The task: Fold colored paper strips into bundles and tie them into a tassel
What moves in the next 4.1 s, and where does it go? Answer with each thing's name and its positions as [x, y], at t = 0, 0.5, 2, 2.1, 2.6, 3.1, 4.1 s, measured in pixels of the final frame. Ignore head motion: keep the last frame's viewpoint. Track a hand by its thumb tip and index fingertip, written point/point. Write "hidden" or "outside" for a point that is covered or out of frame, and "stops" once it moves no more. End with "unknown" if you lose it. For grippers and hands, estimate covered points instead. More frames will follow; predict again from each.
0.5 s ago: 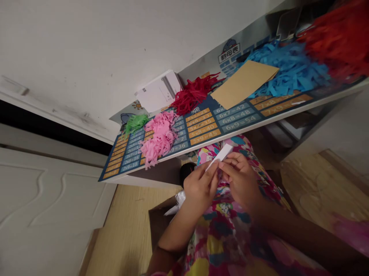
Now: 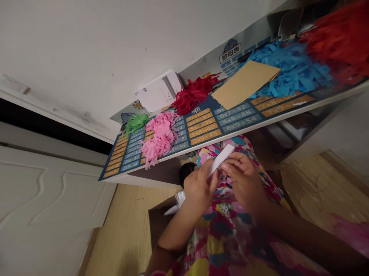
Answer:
small white paper packet: [222, 157] [225, 156] [234, 162] [236, 162] [237, 162] [226, 161] [220, 155]
left hand: [214, 171]/[213, 161] [218, 171]/[218, 163] [222, 174]/[223, 168] [225, 177]/[226, 169] [227, 177]/[228, 168] [220, 175]/[220, 163] [214, 163]/[214, 155]
right hand: [223, 164]/[228, 158] [221, 161]/[230, 157] [229, 170]/[229, 176] [232, 172]/[230, 175] [233, 168]/[238, 182] [233, 165]/[256, 131] [224, 162]/[225, 167]

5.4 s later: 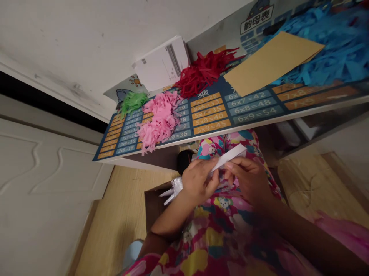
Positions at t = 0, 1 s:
left hand: [218, 172]/[221, 160] [218, 173]/[227, 165]
right hand: [224, 163]/[227, 173] [229, 163]/[239, 171]

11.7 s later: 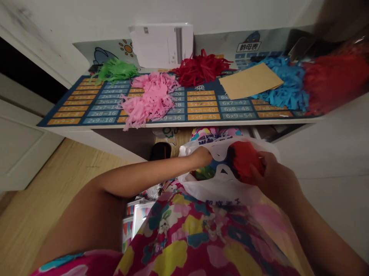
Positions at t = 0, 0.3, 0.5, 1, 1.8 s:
orange-red fringed paper bundle: [246, 161] [245, 162] [245, 161] [253, 159] [264, 184]
blue fringed paper bundle: [227, 159] [227, 159] [227, 159] [231, 176] [255, 162]
right hand: [253, 164]/[257, 155] [249, 166]/[254, 158] [250, 166]/[253, 157] [263, 162]/[254, 148] [267, 158]/[258, 155]

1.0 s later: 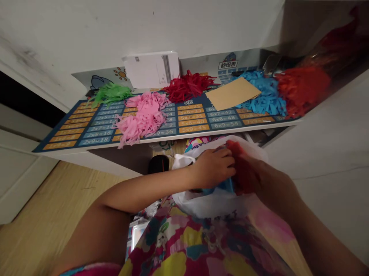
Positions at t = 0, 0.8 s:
orange-red fringed paper bundle: [242, 166] [255, 191]
blue fringed paper bundle: [224, 185] [246, 169]
left hand: [231, 170]/[228, 172] [242, 190]/[245, 164]
right hand: [251, 169]/[242, 156] [254, 165]/[247, 162]

